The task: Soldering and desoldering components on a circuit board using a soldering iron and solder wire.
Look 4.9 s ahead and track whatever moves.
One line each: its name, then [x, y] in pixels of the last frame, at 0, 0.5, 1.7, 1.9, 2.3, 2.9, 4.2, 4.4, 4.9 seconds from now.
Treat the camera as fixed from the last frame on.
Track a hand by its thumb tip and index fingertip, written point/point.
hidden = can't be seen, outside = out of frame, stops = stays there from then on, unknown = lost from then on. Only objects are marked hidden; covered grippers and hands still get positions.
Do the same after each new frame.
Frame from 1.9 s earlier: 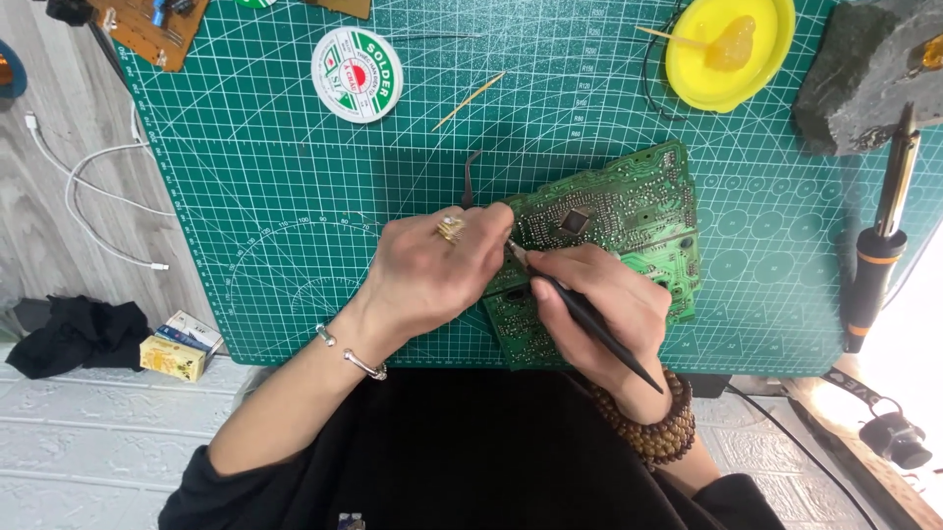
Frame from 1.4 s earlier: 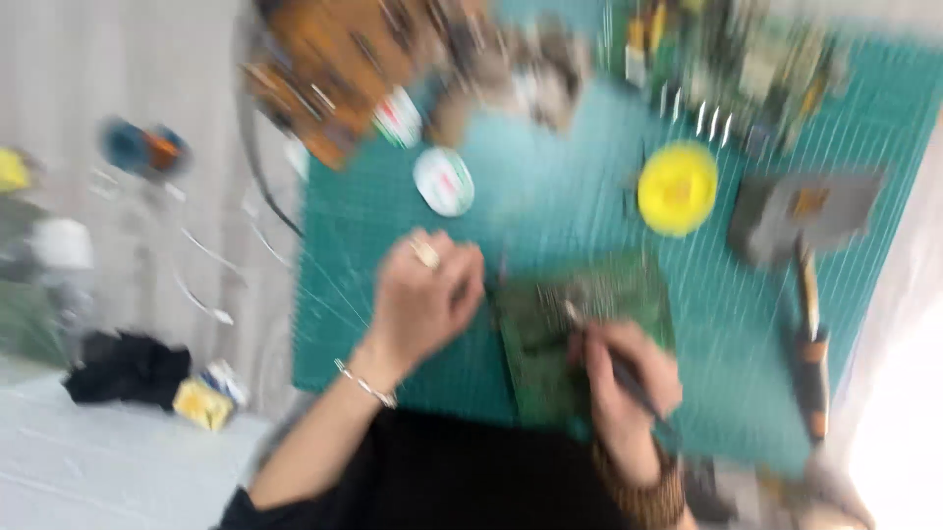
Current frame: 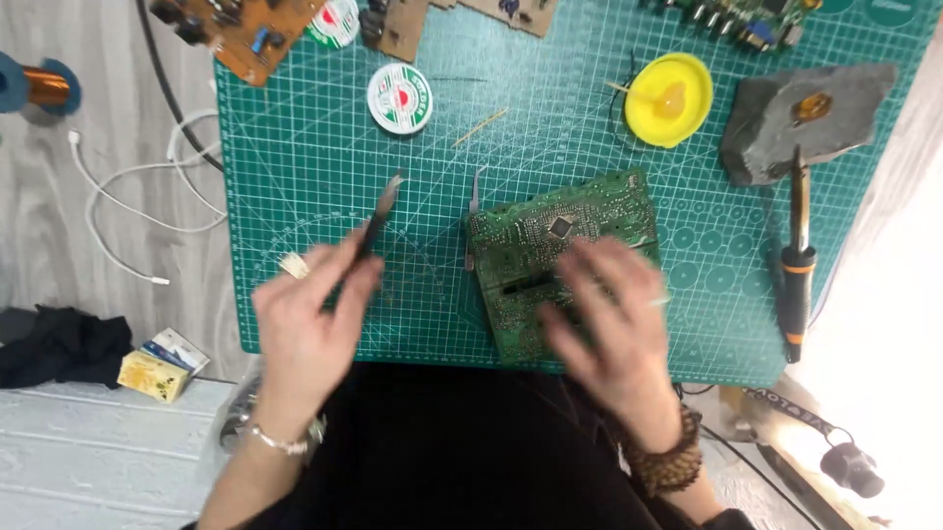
green circuit board with square chip: [564, 265] [567, 243] [582, 245] [592, 248] [610, 238] [610, 238] [601, 236] [597, 241] [596, 233]
black craft knife: [365, 240] [371, 161] [348, 146] stops
short gray ribbon cable: [476, 190] [476, 190] [476, 190] [466, 170] [518, 223] [621, 257] [580, 261] [561, 248] [553, 244]
left hand: [381, 260]/[385, 233] [416, 198]/[415, 166] [480, 172]/[464, 160] [479, 190]/[460, 179] [514, 241]/[510, 231] [542, 237]/[522, 185] [530, 235]/[525, 190] [526, 241]/[522, 199] [531, 246]/[528, 189]
right hand: [538, 300]/[554, 255] [527, 281]/[577, 215] [540, 280]/[595, 222] [549, 276]/[605, 225] [565, 287]/[576, 242] [629, 260]/[627, 236] [602, 255]/[609, 244] [586, 244]/[591, 230] [577, 236]/[586, 221]

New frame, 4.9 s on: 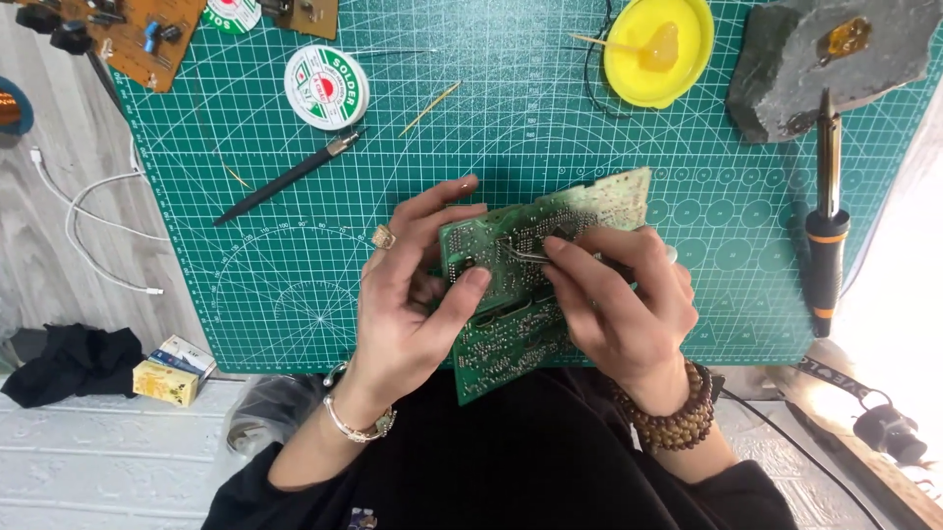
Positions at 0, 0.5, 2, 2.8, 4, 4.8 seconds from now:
green circuit board with square chip: [539, 283] [543, 280] [568, 263] [609, 244] stops
short gray ribbon cable: [530, 256] [534, 263] [567, 298] [552, 305] stops
left hand: [488, 277]/[479, 211] [487, 279]/[479, 208] [501, 317]/[473, 264] [529, 336]/[495, 292] [531, 336]/[493, 291] [537, 339]/[496, 288]
right hand: [549, 253]/[554, 240] [555, 251]/[554, 246] [589, 314]/[591, 294] [577, 321]/[564, 304] [577, 317]/[561, 306] [566, 318]/[574, 304]

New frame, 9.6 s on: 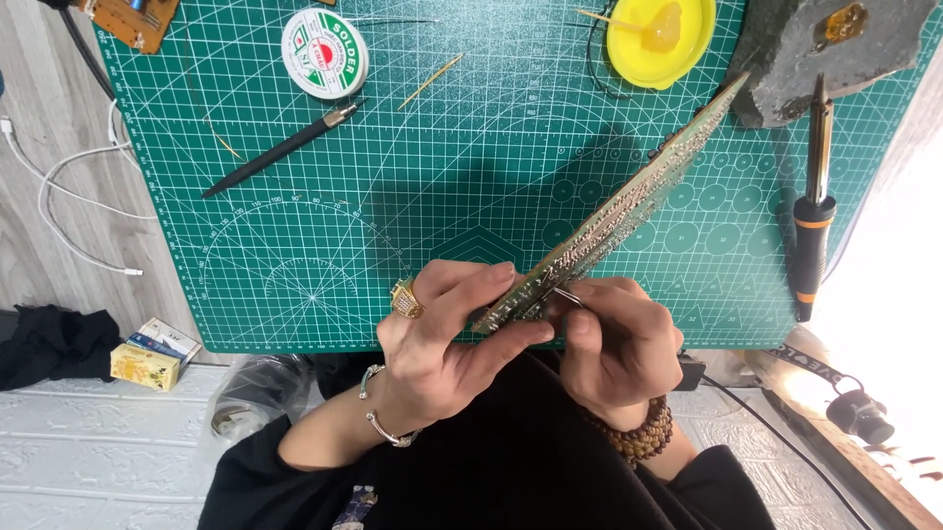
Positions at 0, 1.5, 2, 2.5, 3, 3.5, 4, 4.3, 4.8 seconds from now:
green circuit board with square chip: [610, 218] [614, 219] [603, 233] [549, 278] [609, 355] hidden hidden hidden hidden
short gray ribbon cable: [569, 296] [557, 287] [556, 300] [576, 256] [673, 276] hidden hidden hidden hidden
left hand: [546, 325]/[502, 272] [549, 325]/[506, 274] [547, 335]/[499, 277] [519, 293]/[478, 226] [535, 372]/[562, 252] unknown
right hand: [574, 303]/[588, 297] [568, 304]/[579, 296] [570, 306]/[584, 297] [580, 248]/[592, 236] [684, 275]/[731, 264] unknown

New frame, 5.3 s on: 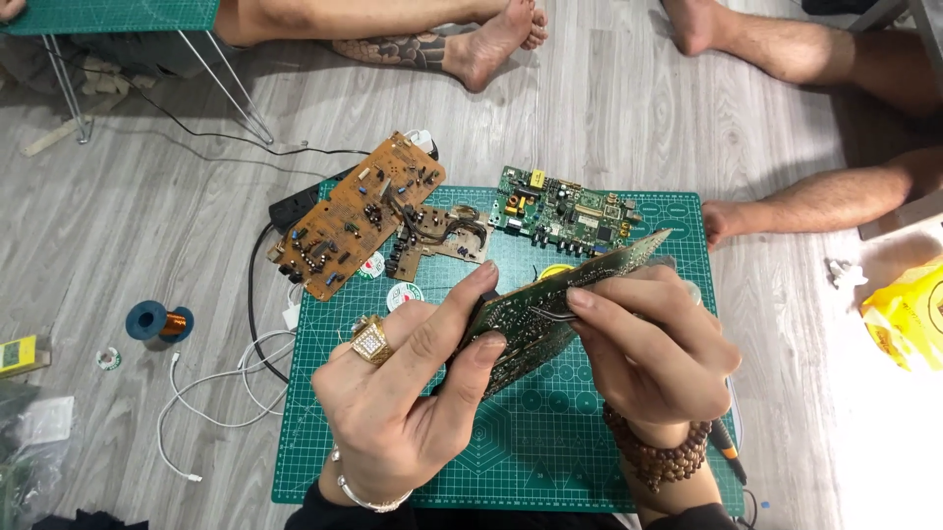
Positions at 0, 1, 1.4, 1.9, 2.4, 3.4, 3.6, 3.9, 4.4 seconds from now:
green circuit board with square chip: [553, 314] [567, 283] [598, 264] [605, 263] [603, 261] [592, 264] [591, 270] [588, 266] [579, 270]
short gray ribbon cable: [556, 315] [578, 307] [569, 304] [575, 301] [572, 303] [566, 306] [561, 314] [563, 305] [571, 319]
left hand: [495, 331]/[480, 275] [486, 328]/[463, 287] [514, 335]/[477, 297] [521, 335]/[485, 299] [517, 336]/[481, 299] [529, 337]/[491, 299] [527, 340]/[491, 300] [526, 337]/[489, 295] [508, 334]/[470, 293]
right hand: [565, 306]/[577, 301] [588, 328]/[593, 312] [582, 335]/[570, 319] [587, 330]/[575, 319] [572, 330]/[576, 319] [562, 332]/[581, 328] [560, 339]/[582, 337] [556, 339]/[582, 334] [570, 344]/[585, 326]

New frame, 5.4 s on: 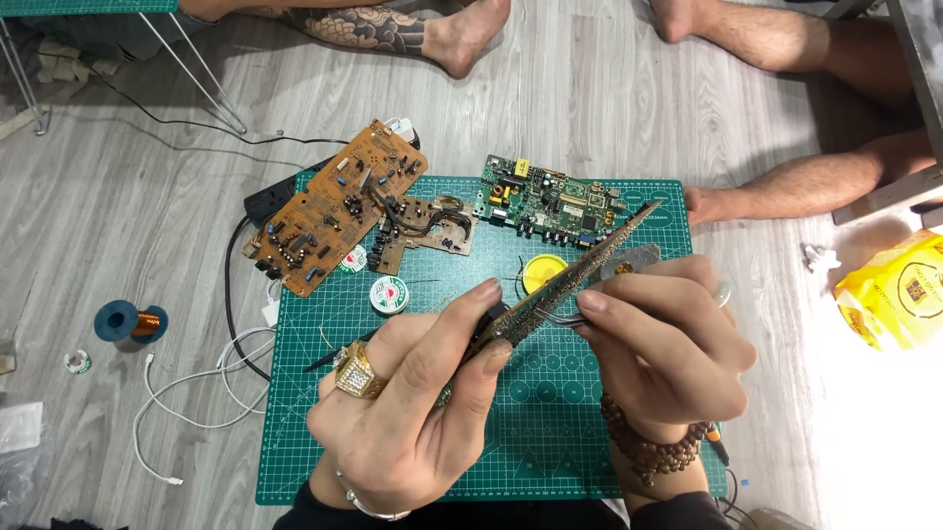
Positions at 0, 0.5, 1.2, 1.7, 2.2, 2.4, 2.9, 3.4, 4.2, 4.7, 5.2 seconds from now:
green circuit board with square chip: [556, 299] [557, 304] [563, 304] [562, 302] [570, 315] stops
short gray ribbon cable: [566, 319] [566, 325] [562, 324] [562, 329] [572, 337] stops
left hand: [504, 335]/[482, 291] [504, 337]/[482, 293] [505, 340]/[484, 295] [505, 346]/[481, 308] [500, 350]/[477, 310] [502, 351]/[478, 318] [501, 355]/[479, 327] [500, 357]/[477, 324] stops
right hand: [566, 311]/[585, 304] [569, 315]/[586, 308] [569, 313]/[586, 309] [573, 308]/[586, 319] [580, 320]/[594, 320] stops

